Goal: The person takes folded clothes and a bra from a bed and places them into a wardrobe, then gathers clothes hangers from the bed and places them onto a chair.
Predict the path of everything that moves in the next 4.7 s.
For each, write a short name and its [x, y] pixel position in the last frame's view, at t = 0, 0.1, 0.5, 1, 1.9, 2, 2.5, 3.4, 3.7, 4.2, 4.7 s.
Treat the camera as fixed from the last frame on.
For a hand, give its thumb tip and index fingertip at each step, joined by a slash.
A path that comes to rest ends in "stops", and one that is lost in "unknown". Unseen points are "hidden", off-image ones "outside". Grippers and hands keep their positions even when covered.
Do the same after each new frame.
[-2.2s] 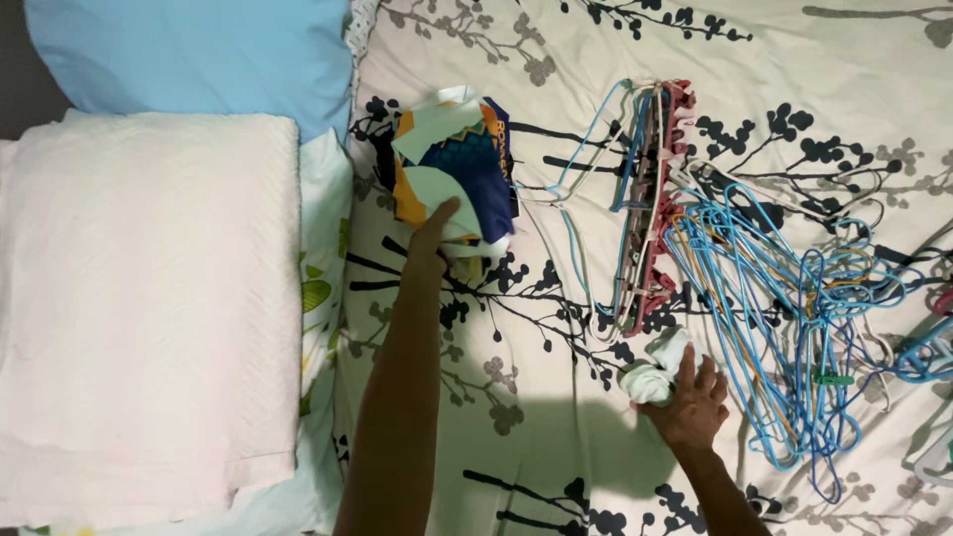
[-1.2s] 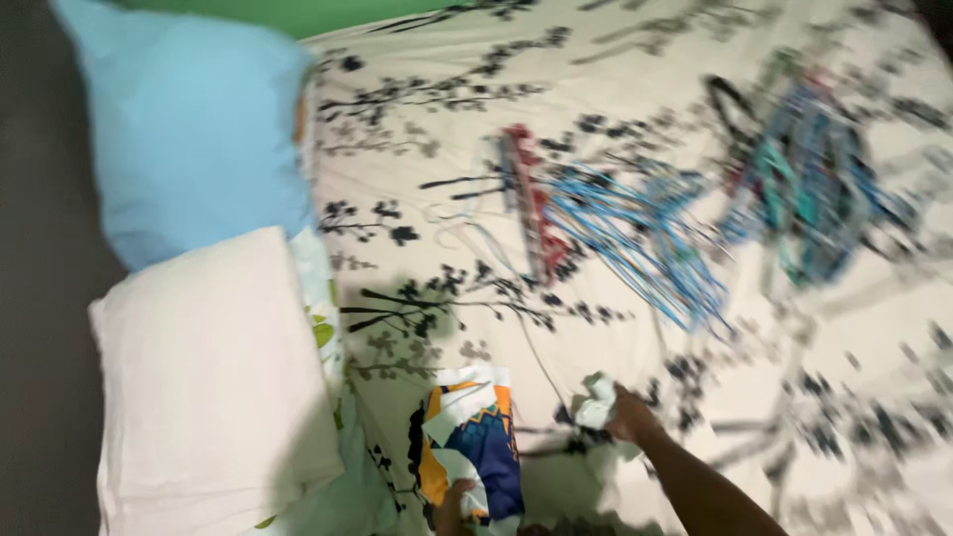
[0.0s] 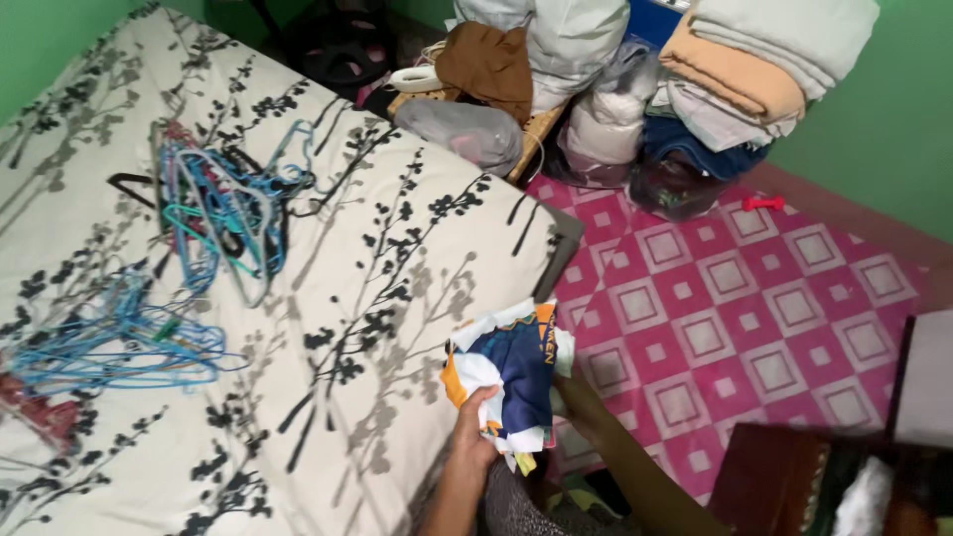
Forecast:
stack of folded colorful clothes: [506, 375] [532, 348] [549, 249] [557, 104] [500, 132] [473, 155] [435, 197] stops
folded white bra: [563, 354] [595, 334] [613, 244] [619, 70] outside hidden hidden hidden hidden hidden hidden
translucent gray zip bag: [462, 134] [462, 134] [462, 134] [462, 134] [462, 134] [462, 134] [458, 139] [479, 85] [553, 119] [460, 236] [422, 299]
left hand: [492, 387]/[499, 379] [523, 354]/[528, 351] [545, 242]/[546, 240] [560, 85]/[548, 92] [506, 111]/[499, 123] [486, 130]/[478, 144] [509, 220]/[499, 230] [521, 47]/[491, 54] [504, 66]/[499, 69] [451, 184]/[453, 179] [472, 333]/[473, 339]
right hand: [546, 371]/[535, 366] [577, 343]/[563, 336] [599, 250]/[592, 247] [611, 76]/[608, 80] outside [539, 29]/[526, 24] [501, 155]/[498, 147] [484, 64]/[487, 63] [490, 66]/[472, 66] [417, 167]/[414, 170] [384, 219]/[373, 205]

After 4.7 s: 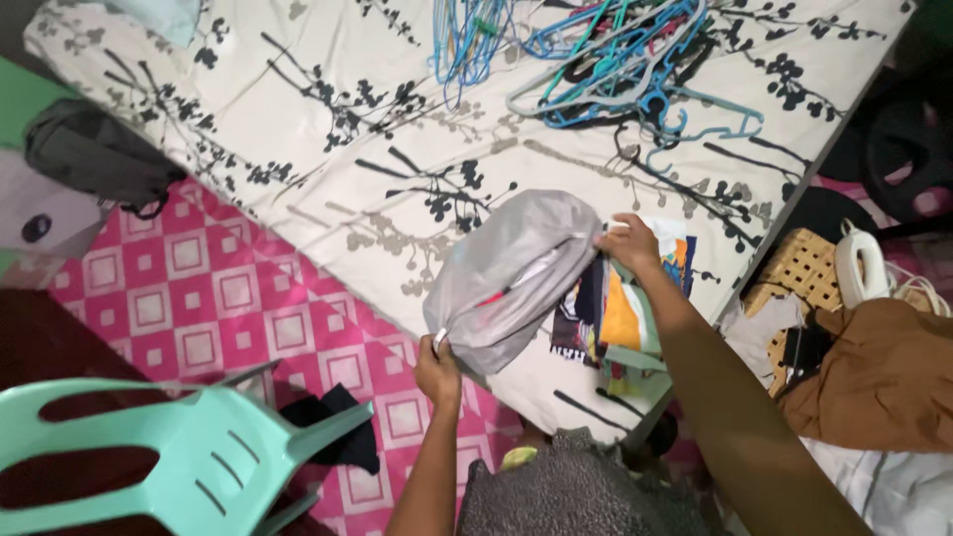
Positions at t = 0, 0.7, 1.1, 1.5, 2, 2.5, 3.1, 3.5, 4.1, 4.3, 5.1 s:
stack of folded colorful clothes: [625, 305] [607, 308] [632, 197] [510, 307] [494, 296] [531, 259] [542, 289] [546, 305] [686, 381] [761, 397] [790, 349]
translucent gray zip bag: [509, 280] [507, 261] [482, 270] [517, 273] [511, 278] [509, 276] [510, 280] [518, 285] [673, 358] [747, 374] [758, 339]
left hand: [447, 338]/[441, 339] [499, 311]/[493, 297] [510, 326]/[512, 321] [470, 365]/[479, 352] [455, 352]/[468, 330] [532, 303]/[529, 287] [551, 241]/[558, 224] [551, 266]/[547, 234] [605, 385]/[641, 354] [678, 399]/[710, 378] [677, 403]/[672, 387]
right hand: [603, 236]/[623, 221] [612, 315]/[615, 317] [612, 269]/[611, 254] [548, 307]/[537, 298] [516, 274]/[513, 254] [585, 235]/[577, 232] [575, 241]/[582, 232] [593, 265]/[594, 266] [808, 329]/[808, 328] [894, 340]/[895, 340] [709, 386]/[714, 368]

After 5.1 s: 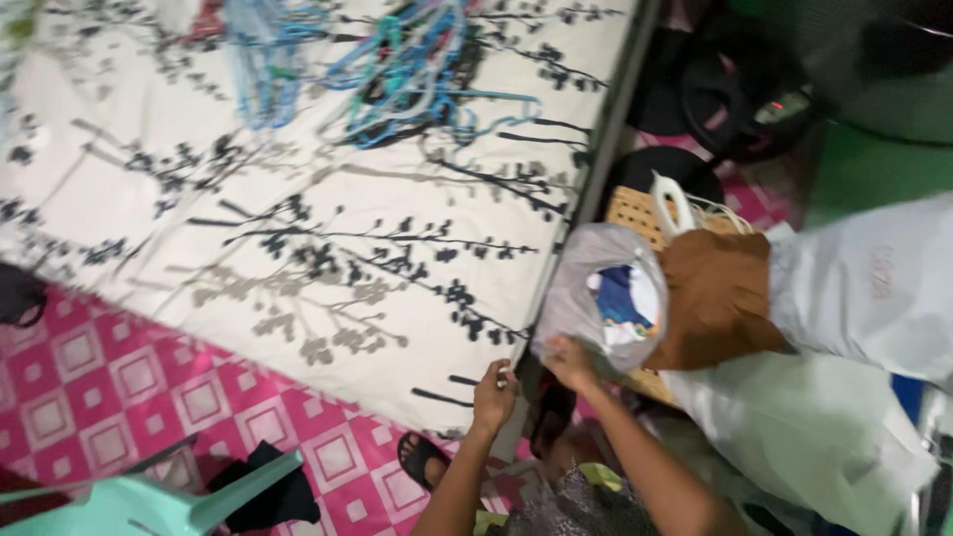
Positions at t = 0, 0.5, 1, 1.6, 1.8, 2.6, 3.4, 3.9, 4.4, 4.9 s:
large bunch of mixed plastic hangers: [410, 82] [410, 82] [410, 82] [410, 82] [410, 82] [413, 63] [438, 87] [431, 71] [441, 99] [371, 225]
left hand: [512, 376]/[508, 362] [342, 447]/[344, 430] [277, 441]/[282, 427] [248, 321]/[252, 317] [271, 294]/[280, 291] [345, 108]/[339, 75] [328, 37]/[331, 24] [412, 37]/outside [419, 99]/[403, 67] [340, 225]/[345, 199]
right hand: [542, 353]/[545, 335] [408, 416]/[410, 404] [322, 394]/[325, 386] [318, 265]/[321, 265] [322, 249]/[323, 254] [391, 131]/[425, 151] [453, 114]/[457, 119] [449, 105]/[448, 113] [448, 123]/[462, 127] [392, 257]/[409, 260]

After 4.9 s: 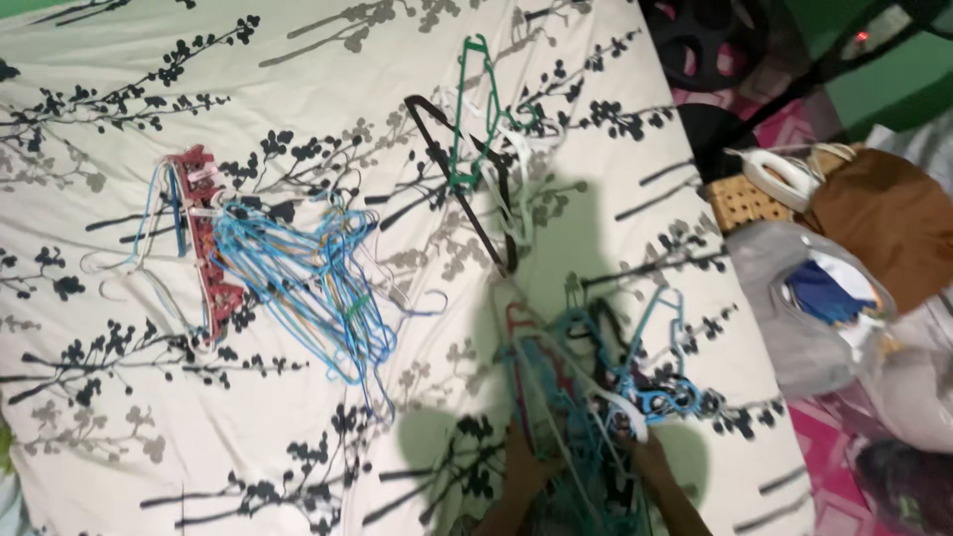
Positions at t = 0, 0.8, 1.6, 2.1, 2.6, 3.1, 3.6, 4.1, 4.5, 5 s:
large bunch of mixed plastic hangers: [581, 409] [600, 438] [595, 450] [619, 439] [615, 463] [562, 422] [571, 400] [594, 390] [593, 450] [541, 434]
left hand: [559, 436]/[524, 397] outside [537, 496]/[529, 492] [529, 504]/[515, 495] [543, 478]/[527, 481] [551, 445]/[516, 440] [548, 433]/[533, 422] [559, 443]/[557, 432] [570, 486]/[570, 451] [546, 473]/[535, 440]
right hand: [615, 422]/[621, 408] [665, 462]/[669, 465] [656, 461]/[667, 464] [697, 444]/[701, 435] [670, 493]/[671, 490] [601, 472]/[620, 462] [571, 457]/[615, 449] [590, 457]/[593, 437] [587, 460]/[592, 420] [559, 480]/[566, 421]

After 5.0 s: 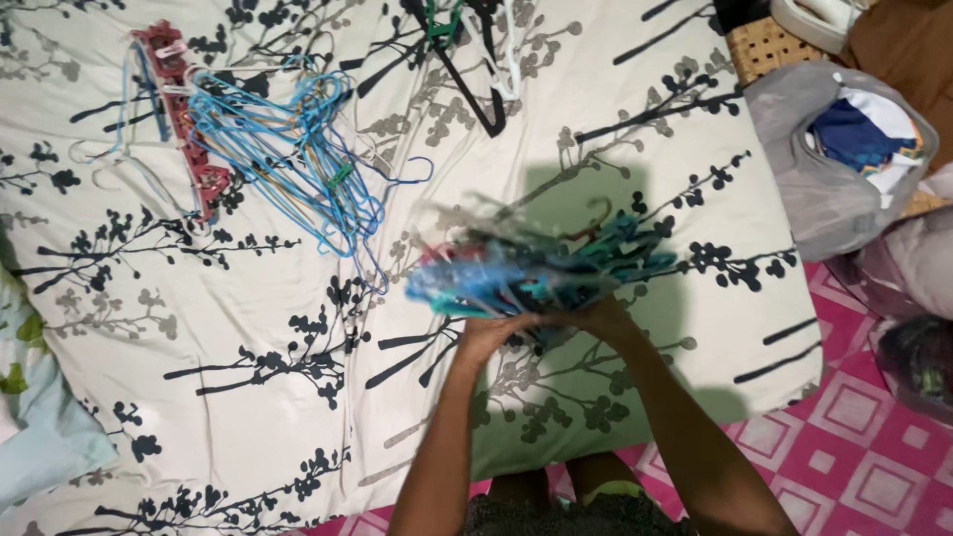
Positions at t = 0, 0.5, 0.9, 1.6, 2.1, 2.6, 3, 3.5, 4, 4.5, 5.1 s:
large bunch of mixed plastic hangers: [529, 280] [519, 259] [563, 197] [592, 196] [587, 196] [586, 195] [584, 190] [585, 186] [601, 227] [563, 341] [474, 423]
small bunch of green, white and black hangers: [474, 52] [474, 52] [474, 52] [461, 10] [460, 25] [466, 24] [447, 19] [453, 87] [474, 253] [516, 340] [449, 410]
left hand: [534, 314]/[523, 288] [527, 317]/[504, 298] [540, 254]/[516, 224] [454, 28]/[442, 2] [461, 33]/[445, 29] [498, 59]/[477, 57] [463, 61]/[450, 64] [475, 129]/[454, 131] [487, 310]/[463, 293] [522, 420]/[530, 419] [529, 527]/[515, 510]
right hand: [547, 322]/[555, 268] [537, 317]/[570, 289] [562, 251]/[576, 246] [576, 241]/[584, 253] [585, 261]/[591, 266] [576, 242]/[583, 248] [574, 238]/[582, 243] [581, 235]/[585, 241] [597, 270]/[603, 275] [574, 373]/[571, 374] [522, 407]/[521, 403]

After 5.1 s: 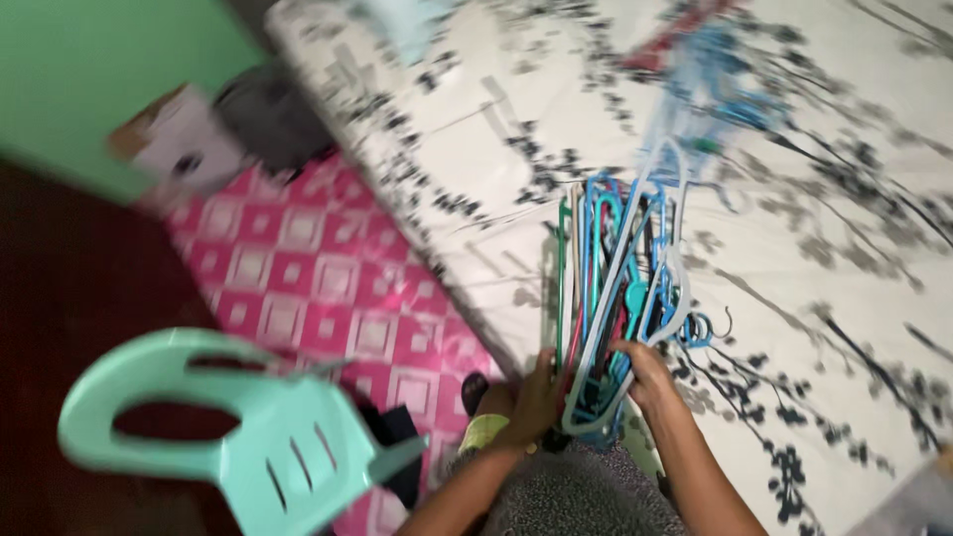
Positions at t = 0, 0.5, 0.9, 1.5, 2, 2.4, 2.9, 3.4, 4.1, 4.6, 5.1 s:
large bunch of mixed plastic hangers: [625, 298] [396, 380] [280, 527] [273, 470] [277, 450] [282, 451] [271, 462] [271, 462] hidden hidden hidden
left hand: [564, 368]/[561, 355] [414, 411]/[392, 385] [306, 522]/[293, 524] [322, 506]/[314, 509] [333, 517]/[333, 512] [336, 531]/[335, 524] outside/[337, 530] [393, 463]/[395, 450] [546, 286]/[548, 283] [579, 206]/[581, 208] [609, 192]/[609, 195]
right hand: [612, 344]/[608, 343] [457, 393]/[452, 357] outside/[341, 486] [319, 471]/[326, 426] [321, 447]/[330, 401] [318, 456]/[330, 412] [312, 479]/[322, 445] [471, 376]/[471, 373] [621, 268]/[619, 266] [634, 222]/[636, 223] [679, 192]/[675, 192]

